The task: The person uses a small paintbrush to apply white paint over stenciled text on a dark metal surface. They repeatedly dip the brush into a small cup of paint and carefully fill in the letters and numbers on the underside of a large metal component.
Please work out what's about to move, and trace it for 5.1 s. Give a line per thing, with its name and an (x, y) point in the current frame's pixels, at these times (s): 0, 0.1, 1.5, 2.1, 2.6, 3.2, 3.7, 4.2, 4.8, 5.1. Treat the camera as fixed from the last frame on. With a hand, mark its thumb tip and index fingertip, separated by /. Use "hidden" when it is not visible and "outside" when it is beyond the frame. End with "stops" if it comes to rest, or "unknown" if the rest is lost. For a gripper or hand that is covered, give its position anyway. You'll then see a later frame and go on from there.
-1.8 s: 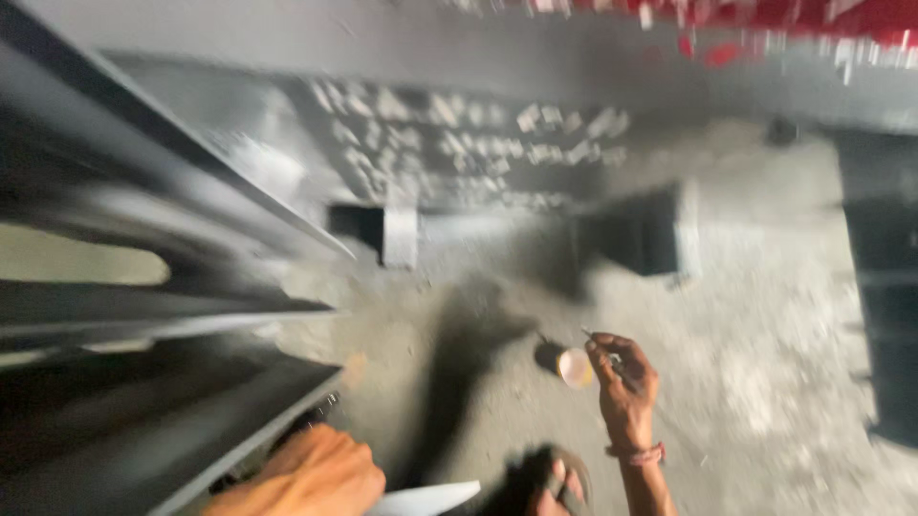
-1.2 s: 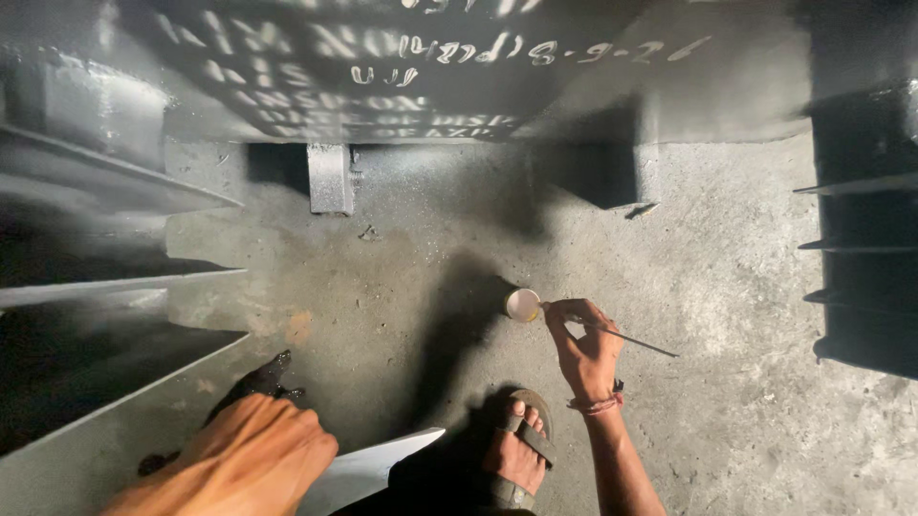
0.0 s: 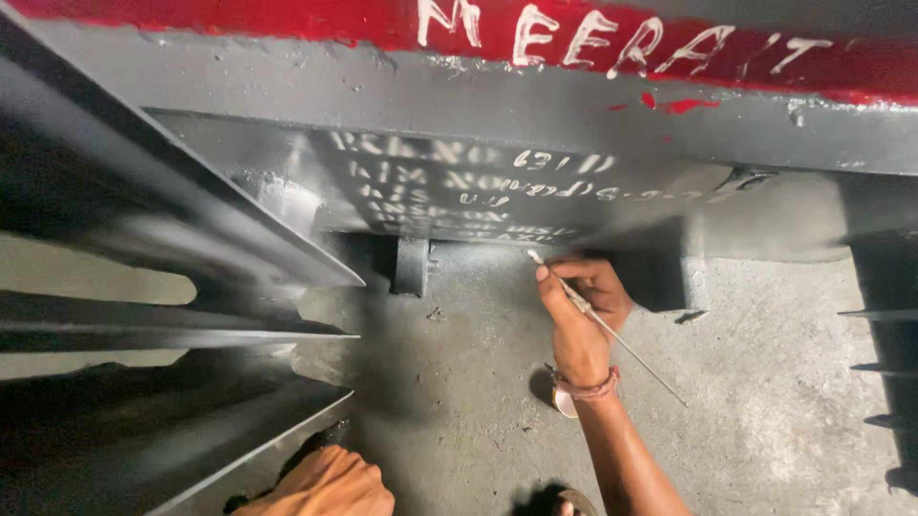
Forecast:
thin paintbrush: (605, 327) (598, 318) (579, 293) (579, 291) (583, 287) (590, 288) (582, 288) (591, 295) stops
left hand: outside/(336, 515) outside (374, 496)/(351, 505) (373, 488)/(349, 505) (377, 490)/(351, 504) (375, 488)/(349, 503) (378, 494)/(354, 499) (374, 492)/(351, 496) stops
right hand: (544, 275)/(556, 272) (538, 265)/(551, 262) (528, 236)/(541, 234) (526, 236)/(538, 234) (529, 232)/(543, 232) (536, 232)/(550, 233) (530, 237)/(542, 237) (540, 240)/(553, 241) stops

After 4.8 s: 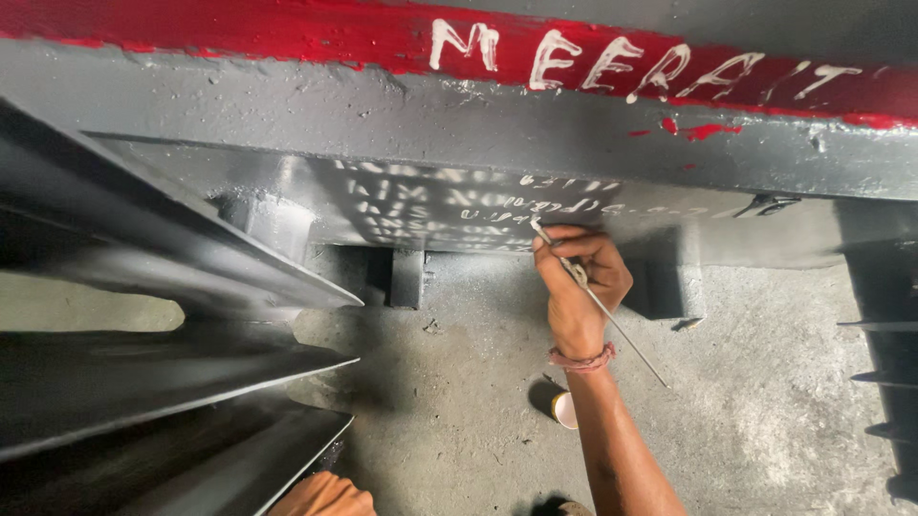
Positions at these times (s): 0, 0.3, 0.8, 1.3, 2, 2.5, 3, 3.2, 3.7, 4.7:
thin paintbrush: (598, 301) (597, 300) (609, 301) (605, 300) (618, 300) (622, 298) (627, 296) (620, 299) (628, 298) (602, 352)
right hand: (544, 245)/(558, 249) (543, 245)/(558, 249) (555, 245)/(570, 250) (551, 246)/(566, 250) (562, 243)/(576, 249) (561, 238)/(577, 247) (565, 235)/(581, 246) (560, 236)/(577, 247) (567, 236)/(584, 246) (561, 318)/(570, 320)

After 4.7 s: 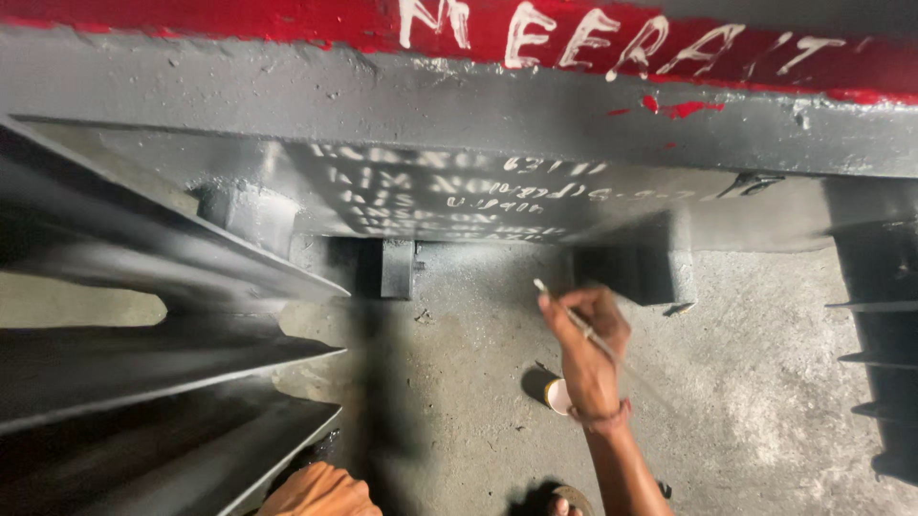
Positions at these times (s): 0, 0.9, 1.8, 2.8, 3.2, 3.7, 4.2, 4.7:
thin paintbrush: (592, 337) (614, 396) (636, 394) (567, 293) (581, 295) (589, 286) (579, 282) (582, 282)
left hand: (371, 510)/outside outside (371, 510)/(358, 512) (361, 501)/(350, 498) stops
right hand: (551, 304)/(561, 306) (559, 383)/(564, 376) (586, 357)/(587, 357) (516, 246)/(529, 246) (525, 245)/(539, 246) (534, 237)/(548, 240) (522, 236)/(536, 238) (522, 235)/(538, 238)

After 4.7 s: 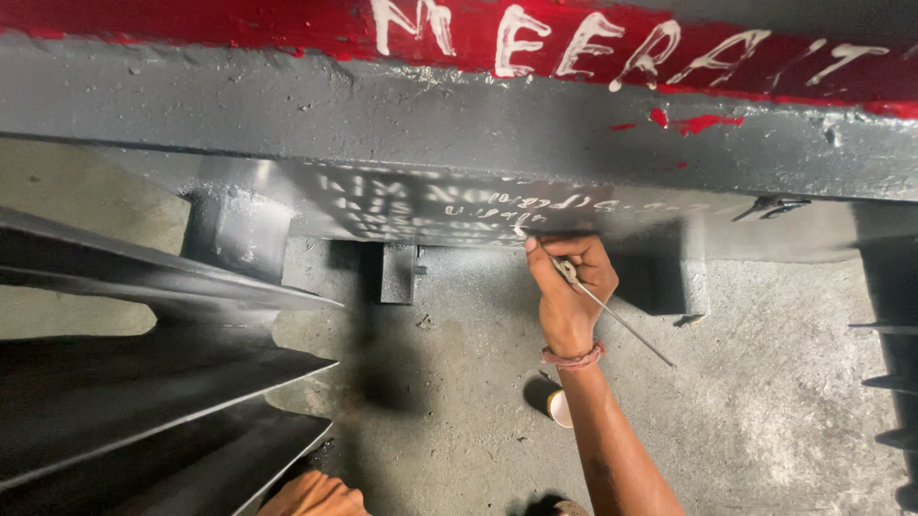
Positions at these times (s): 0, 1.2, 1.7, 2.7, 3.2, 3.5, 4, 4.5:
thin paintbrush: (594, 297) (620, 431) (642, 430) (608, 300) (605, 298) (603, 297) (608, 303) (628, 360)
left hand: (363, 514)/(348, 511) outside outside (366, 513)/outside outside outside outside outside
right hand: (533, 246)/(549, 249) (575, 401)/(580, 398) (593, 396)/(587, 405) (555, 249)/(569, 252) (553, 249)/(568, 252) (551, 249)/(565, 252) (555, 256)/(570, 260) (575, 321)/(583, 320)

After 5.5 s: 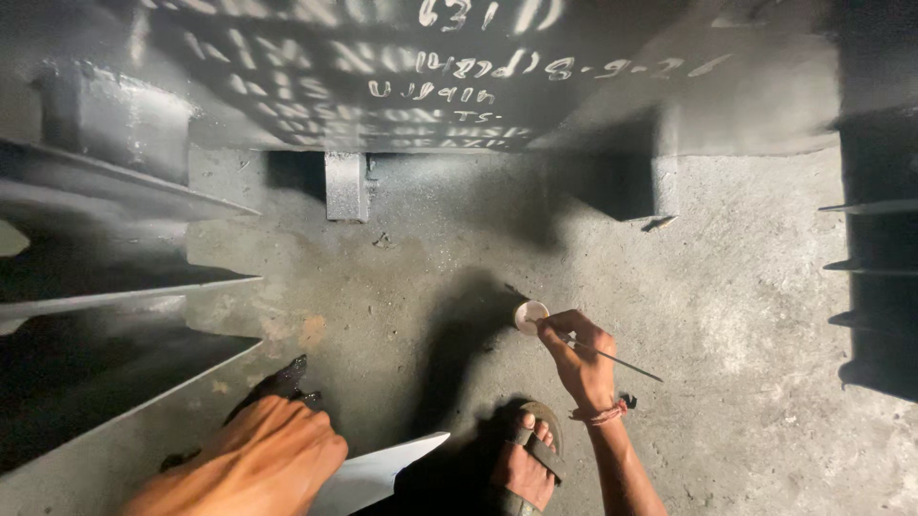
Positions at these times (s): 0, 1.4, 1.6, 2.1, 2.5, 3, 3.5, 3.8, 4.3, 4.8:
thin paintbrush: (600, 353) (591, 217) (592, 211) (614, 196) (612, 193) (611, 197) (618, 359) (587, 340) (597, 335) (618, 317)
left hand: (303, 482)/(307, 478) (322, 462)/(281, 468) (319, 456)/(296, 463) (325, 456)/(307, 462) (324, 456)/(297, 466) (330, 463)/(292, 471) (298, 489)/(287, 493) (298, 483)/(298, 473) (311, 479)/(302, 475) (316, 476)/(286, 471)
right hand: (543, 328)/(545, 321) (533, 165)/(547, 165) (531, 161)/(546, 161) (541, 148)/(557, 154) (537, 145)/(554, 154) (534, 150)/(550, 159) (550, 315)/(554, 308) (535, 316)/(541, 314) (536, 318)/(541, 320) (562, 296)/(563, 292)

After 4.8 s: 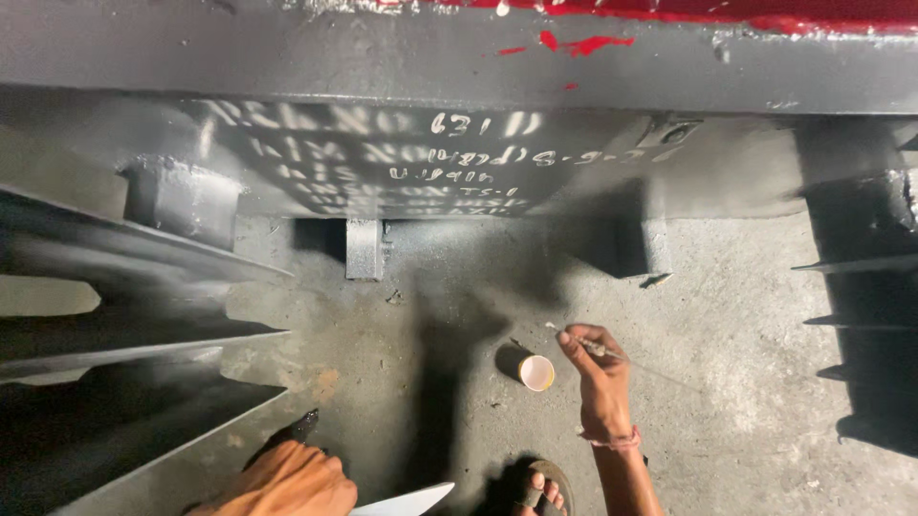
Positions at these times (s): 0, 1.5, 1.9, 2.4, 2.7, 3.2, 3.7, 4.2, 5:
thin paintbrush: (620, 358) (603, 260) (605, 258) (602, 254) (606, 255) (601, 253) (607, 254) (596, 256) (614, 298)
white sheet of paper: (404, 503) hidden hidden hidden (433, 491) (431, 491) (431, 491) (436, 491) (422, 492)
left hand: (337, 511)/(309, 506) (332, 483)/(316, 492) (335, 487)/(319, 495) (338, 486)/(321, 495) (333, 491)/(321, 494) (340, 491)/(314, 501) (335, 487)/(319, 493) (338, 491)/(320, 497) (343, 503)/(316, 507)
right hand: (566, 339)/(567, 335) (546, 214)/(568, 220) (547, 212)/(569, 220) (543, 211)/(563, 216) (553, 209)/(571, 217) (544, 207)/(563, 215) (553, 206)/(571, 215) (540, 212)/(559, 217) (547, 261)/(559, 260)

